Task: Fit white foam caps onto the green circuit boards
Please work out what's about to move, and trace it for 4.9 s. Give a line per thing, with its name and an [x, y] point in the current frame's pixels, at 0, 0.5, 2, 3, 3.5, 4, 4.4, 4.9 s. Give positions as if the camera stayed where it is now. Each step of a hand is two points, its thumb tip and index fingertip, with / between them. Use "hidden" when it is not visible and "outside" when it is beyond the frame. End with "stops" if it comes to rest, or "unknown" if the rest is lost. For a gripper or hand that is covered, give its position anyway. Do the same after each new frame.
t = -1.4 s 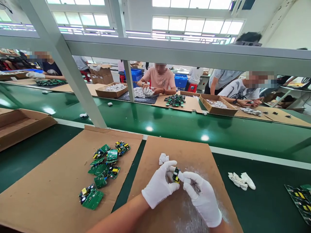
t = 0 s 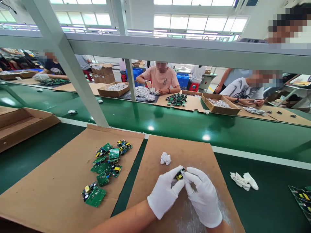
green circuit board: [180, 175] [178, 173] [182, 175] [181, 180] [187, 179] [181, 175] [185, 176] [185, 177]
white foam cap: [184, 174] [183, 177] hidden hidden hidden hidden [184, 179] [183, 181]
left hand: [183, 179]/[184, 167] [183, 174]/[186, 176] [185, 177]/[187, 177] [183, 176]/[186, 179] [183, 175]/[188, 175] stops
right hand: [187, 179]/[184, 174] [183, 182]/[181, 168] [183, 176]/[179, 167] [182, 180]/[179, 166] [184, 178]/[180, 166] [183, 175]/[175, 171] [183, 176]/[176, 170] [179, 182]/[176, 173]

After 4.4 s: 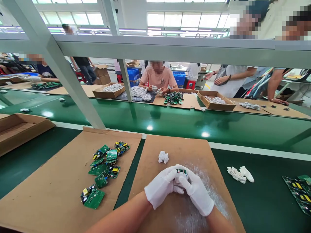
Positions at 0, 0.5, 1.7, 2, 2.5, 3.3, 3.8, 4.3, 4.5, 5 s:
green circuit board: [182, 173] [182, 175] [174, 177] [174, 174] [180, 172] [203, 192] [239, 204] [196, 145] [171, 128] [154, 127]
left hand: [181, 171]/[188, 172] [180, 171]/[187, 173] [184, 176]/[186, 174] [181, 170]/[185, 173] [180, 170]/[185, 172] [184, 174]/[187, 173] [185, 176]/[188, 171] [169, 141]/[165, 136] [164, 128]/[159, 125] [147, 131]/[148, 126]
right hand: [180, 173]/[174, 168] [176, 179]/[173, 170] [182, 172]/[173, 172] [182, 172]/[175, 168] [182, 171]/[173, 169] [185, 169]/[175, 171] [181, 173]/[175, 167] [186, 167]/[179, 160] [179, 171]/[174, 164] [177, 176]/[173, 169]

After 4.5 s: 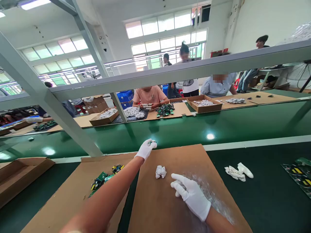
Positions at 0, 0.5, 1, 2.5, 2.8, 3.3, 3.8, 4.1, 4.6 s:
green circuit board: [154, 142] [140, 144] [94, 154] stops
green circuit board: hidden hidden hidden [168, 219] [169, 219] [167, 204] [170, 189] [167, 181] [168, 182]
white foam cap: hidden hidden hidden hidden [174, 169] [185, 172] [186, 176] [183, 180] [177, 185]
left hand: [156, 142]/[153, 139] [142, 148]/[143, 143] [124, 167]/[119, 169] [170, 205]/[179, 212] [171, 205]/[180, 210] [168, 191]/[176, 195] [168, 178]/[174, 180] [164, 173]/[168, 173] [167, 181]/[170, 177]
right hand: [175, 182]/[171, 176] [175, 188]/[171, 183] [174, 189]/[172, 182] [163, 176]/[157, 170] [171, 172]/[171, 173] [184, 164]/[180, 165] [187, 172]/[184, 178] [183, 178]/[181, 180] [179, 183]/[178, 184]

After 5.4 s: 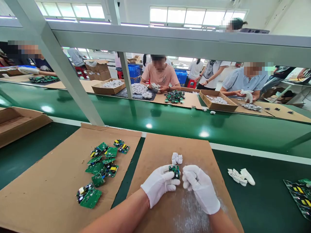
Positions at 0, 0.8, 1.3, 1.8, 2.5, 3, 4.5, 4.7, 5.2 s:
green circuit board: [174, 172] [175, 170] [173, 168] [174, 171] [173, 172] [175, 171] [179, 181] [179, 181] [180, 174]
white foam cap: [185, 177] [185, 171] [178, 171] [179, 172] [176, 172] hidden hidden hidden [181, 176]
left hand: [177, 173]/[177, 169] [175, 171]/[178, 165] [177, 172]/[177, 162] [177, 174]/[177, 163] [175, 168]/[179, 164] [179, 173]/[182, 170] [177, 176]/[183, 174] [178, 178]/[183, 179] [181, 175]/[186, 174]
right hand: [185, 173]/[183, 173] [186, 174]/[184, 164] [182, 178]/[179, 172] [181, 177]/[177, 171] [180, 176]/[176, 168] [178, 179]/[175, 173] [180, 176]/[173, 167] [179, 181]/[177, 166] [181, 174]/[174, 165]

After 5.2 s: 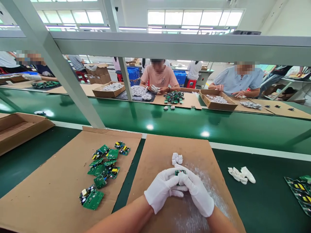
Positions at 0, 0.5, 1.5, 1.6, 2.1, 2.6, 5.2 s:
green circuit board: [180, 173] [177, 174] [178, 171] [179, 172] [179, 172] [177, 171] [144, 126]
left hand: [181, 175]/[186, 174] [182, 175]/[184, 174] [180, 174]/[185, 172] [180, 173]/[186, 173] [179, 174]/[184, 172] [181, 174]/[183, 173] [121, 142]/[119, 140]
right hand: [180, 174]/[174, 165] [180, 173]/[171, 169] [183, 171]/[173, 166] [183, 170]/[173, 166] [176, 179]/[172, 168] [180, 174]/[171, 169] unknown

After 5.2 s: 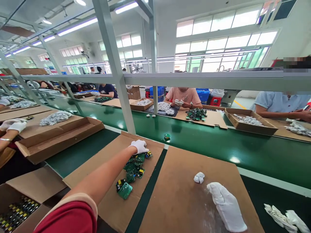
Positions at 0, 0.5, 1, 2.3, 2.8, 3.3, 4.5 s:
green circuit board: [167, 137] [162, 135] [167, 133] [145, 131] [145, 131] [145, 131] hidden
green circuit board: hidden hidden hidden [144, 150] [191, 173] [190, 175] [196, 176]
left hand: [148, 148]/[146, 146] [160, 134]/[157, 133] [168, 137]/[165, 135] [148, 145]/[147, 143] [190, 168]/[194, 166] [191, 173]/[194, 174] [199, 186]/[201, 172]

